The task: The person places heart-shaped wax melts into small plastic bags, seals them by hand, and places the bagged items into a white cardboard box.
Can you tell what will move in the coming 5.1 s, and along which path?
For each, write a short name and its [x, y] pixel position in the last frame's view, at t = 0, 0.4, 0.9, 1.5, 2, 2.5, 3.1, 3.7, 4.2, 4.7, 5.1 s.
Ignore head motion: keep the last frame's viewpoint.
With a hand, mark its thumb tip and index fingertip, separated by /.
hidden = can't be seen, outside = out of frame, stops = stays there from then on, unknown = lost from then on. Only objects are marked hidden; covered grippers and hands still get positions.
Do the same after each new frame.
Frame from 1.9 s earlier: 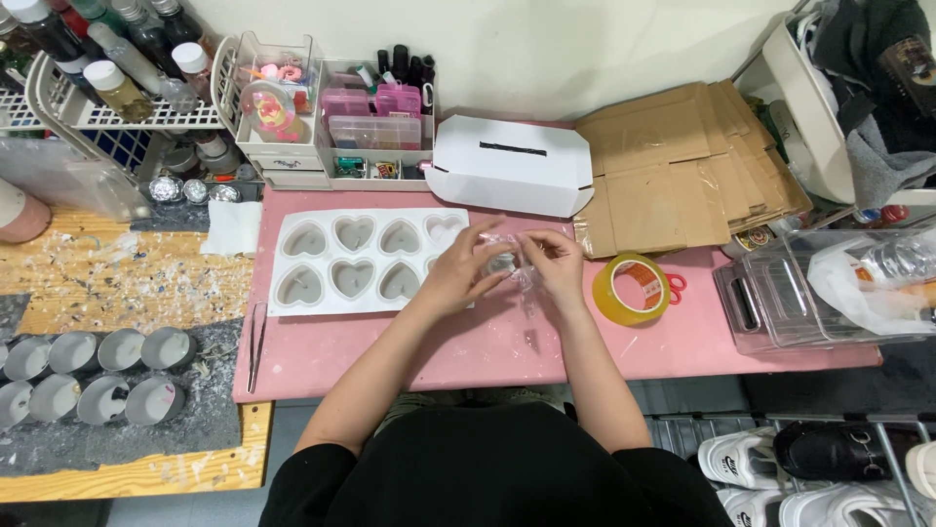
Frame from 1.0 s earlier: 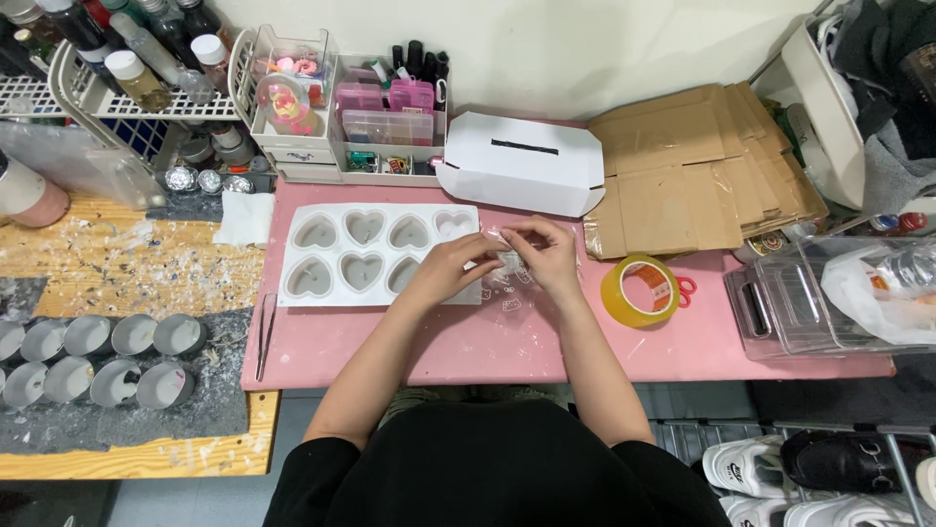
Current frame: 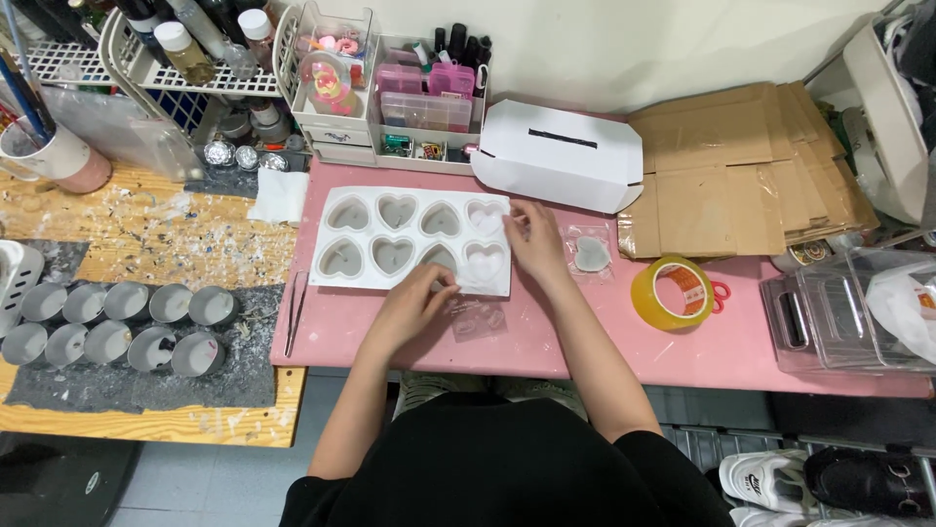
gray heart-shaped wax melt: [440, 221] [440, 221] [440, 221] [440, 221] [440, 221] [440, 221] [440, 217] [477, 191] [538, 211] [528, 222] [526, 225]
small clear plastic bag: [475, 316] [417, 259] [421, 266] [422, 267] [422, 268] [422, 269] [423, 272] [430, 267] [497, 274] [519, 275] [517, 277]
left hand: [455, 291]/[447, 283] [396, 240]/[383, 219] [426, 217]/[417, 194] [440, 232]/[425, 217] [439, 231]/[423, 218] [438, 230]/[424, 218] [441, 231]/[419, 217] [442, 232]/[419, 212] [516, 229]/[510, 202] [519, 230]/[518, 236] [515, 231]/[517, 240]
right hand: [509, 219]/[515, 205] [466, 209]/[478, 182] [446, 192]/[459, 182] [441, 185]/[454, 179] [433, 202]/[439, 181] [432, 184]/[441, 175] [439, 212]/[439, 205] [485, 180]/[483, 183] [560, 213]/[559, 205] [553, 222]/[552, 211] [551, 229]/[554, 220]

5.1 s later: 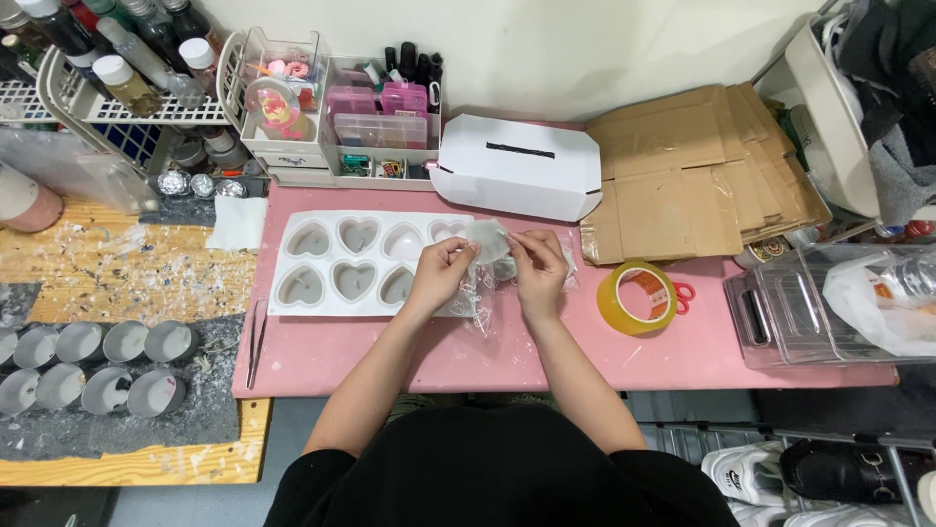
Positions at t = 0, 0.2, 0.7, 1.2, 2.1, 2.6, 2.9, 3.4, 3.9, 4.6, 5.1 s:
gray heart-shaped wax melt: [487, 240] [487, 239] [511, 226] [508, 274] [524, 237] [529, 228] [514, 235] [505, 237] [507, 239] [501, 235] [495, 241]
small clear plastic bag: [481, 293] [483, 293] [493, 290] [485, 283] [499, 275] [503, 277] [506, 276] [507, 285] [510, 281] [505, 275] [505, 271]
left hand: [476, 247]/[479, 256] [477, 248]/[478, 257] [478, 251]/[476, 233] [479, 253]/[466, 220] [484, 264]/[477, 248] [497, 268]/[499, 260] [496, 267]/[496, 257] [493, 268]/[493, 261] [489, 263]/[494, 260] [472, 232]/[470, 218] [463, 224]/[479, 233]
right hand: [510, 243]/[511, 234] [512, 244]/[513, 233] [522, 234]/[518, 228] [521, 281]/[518, 265] [529, 248]/[532, 234] [535, 240]/[537, 224] [523, 242]/[529, 220] [520, 242]/[518, 223] [521, 238]/[514, 223] [515, 226]/[509, 214] [513, 233]/[507, 221]

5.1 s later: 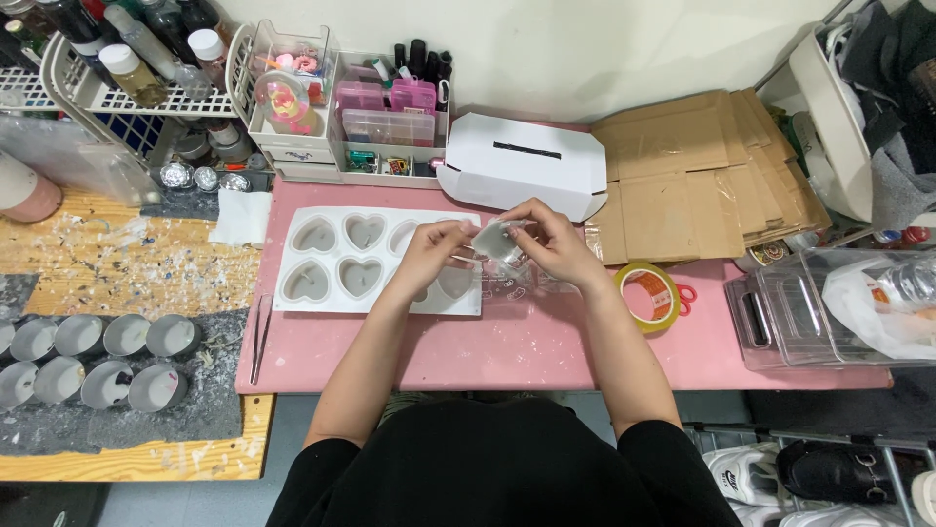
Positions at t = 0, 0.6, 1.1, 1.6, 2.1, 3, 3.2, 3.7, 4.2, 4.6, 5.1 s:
gray heart-shaped wax melt: [496, 240] [493, 236] [487, 251] [480, 259] [481, 261] [469, 257] [470, 257] [472, 257] [475, 258] [480, 262] [483, 264]
small clear plastic bag: [503, 271] [499, 264] [493, 263] [487, 264] [485, 266] [472, 262] [473, 262] [475, 261] [478, 262] [483, 266] [486, 268]
right hand: [513, 233]/[507, 221] [511, 233]/[506, 217] [500, 242]/[496, 230] [485, 251]/[482, 241] [482, 260]/[474, 247] [478, 266]/[490, 249] [479, 269]/[487, 242] [487, 271]/[497, 259] [486, 269]/[498, 259] [488, 268]/[501, 257] [488, 283]/[491, 271]

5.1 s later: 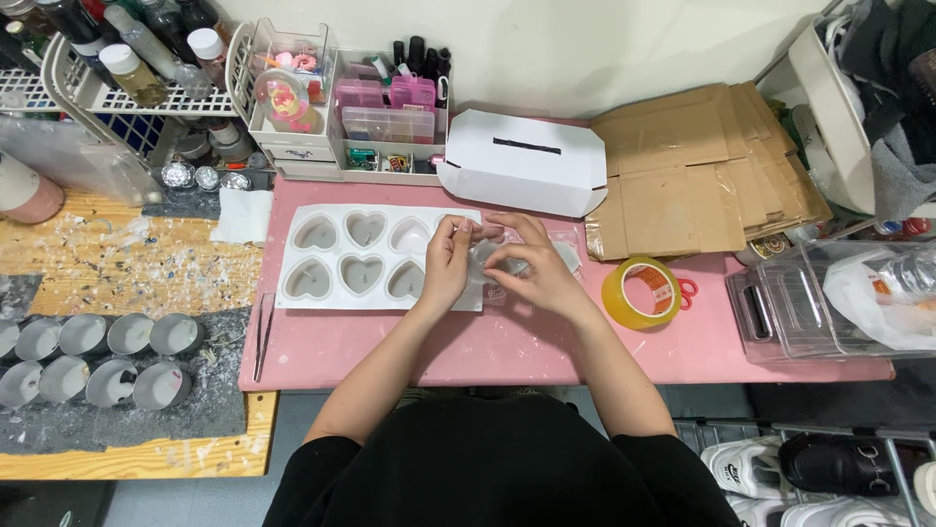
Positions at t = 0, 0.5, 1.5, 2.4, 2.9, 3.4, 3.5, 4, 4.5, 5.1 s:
left hand: [467, 224]/[477, 230] [466, 224]/[478, 232] [483, 251]/[493, 235] [473, 243]/[480, 248] [473, 239]/[482, 244] [475, 238]/[484, 241] [473, 237]/[479, 242] [473, 238]/[479, 239] [474, 239]/[481, 239] [484, 245]/[490, 245]
right hand: [490, 279]/[492, 266] [489, 269]/[500, 255] [503, 267]/[496, 255] [484, 272]/[487, 260] [485, 269]/[488, 247] [488, 273]/[497, 264] [488, 272]/[497, 262] [484, 277]/[495, 260] [484, 276]/[494, 258] [494, 275]/[507, 264]

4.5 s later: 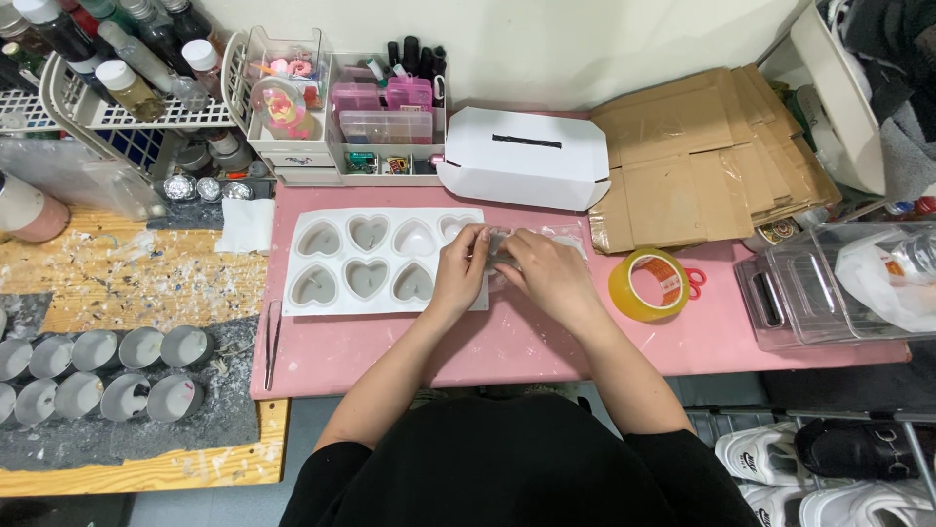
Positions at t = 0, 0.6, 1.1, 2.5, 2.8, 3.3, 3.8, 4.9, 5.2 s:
gray heart-shaped wax melt: [497, 253] [503, 257] [497, 259] [495, 268] [490, 271] [499, 263] [520, 260] [517, 261] [511, 260]
small clear plastic bag: [497, 259] [503, 263] [500, 268] [496, 269] [491, 270] [500, 260] [521, 254] [517, 257] [512, 254]
left hand: [486, 233]/[493, 233] [497, 238]/[502, 238] [484, 237]/[500, 241] [483, 231]/[508, 225] [479, 226]/[507, 220] [477, 222]/[513, 222] [507, 234]/[512, 219] [491, 230]/[502, 228] [504, 235]/[501, 228]
right hand: [497, 270]/[507, 251] [508, 268]/[520, 257] [504, 269]/[506, 266] [502, 254]/[506, 245] [498, 264]/[493, 245] [519, 260]/[526, 236] [546, 231]/[546, 231] [551, 234]/[536, 227] [528, 237]/[530, 226]

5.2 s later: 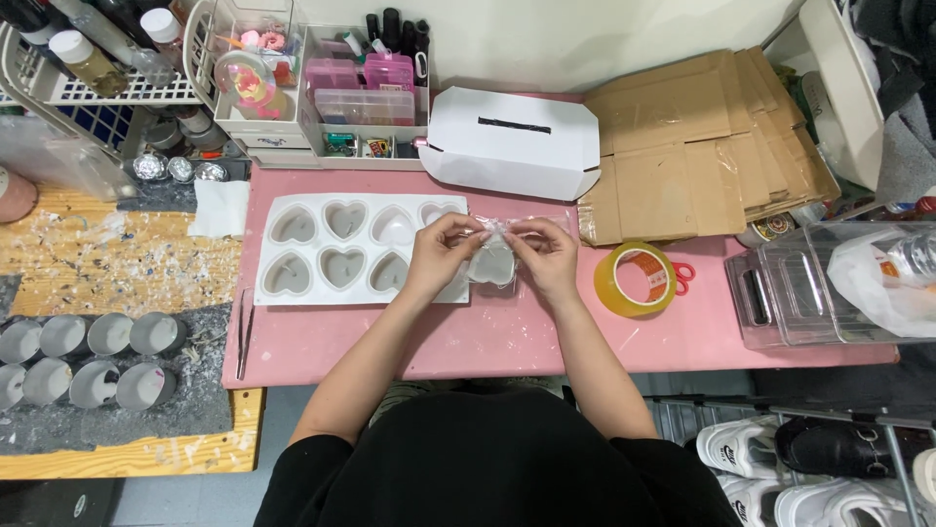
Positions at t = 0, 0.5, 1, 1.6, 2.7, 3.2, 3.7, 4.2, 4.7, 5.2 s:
gray heart-shaped wax melt: [491, 262] [505, 260] [517, 298] [508, 293] [504, 284] stops
small clear plastic bag: [493, 256] [507, 257] [517, 299] [508, 298] [506, 288] stops
small clear plastic bag: hidden hidden hidden hidden hidden hidden hidden [524, 161] [540, 146] [530, 166]
left hand: [484, 237]/[481, 229] [479, 236]/[474, 208] [498, 307]/[495, 276] [485, 306]/[484, 286] [472, 155]/[465, 122] [460, 160]/[454, 110] [462, 157]/[446, 118] [499, 180]/[501, 149] [480, 169]/[482, 176] [494, 170]/[486, 172]
right hand: [509, 239]/[511, 228] [525, 259]/[525, 249] [532, 318]/[542, 299] [514, 312]/[538, 284] [558, 132]/[552, 117] [473, 161]/[489, 128] [493, 136]/[497, 124] [546, 153]/[545, 164] [584, 140]/[576, 152] [553, 157]/[557, 142]

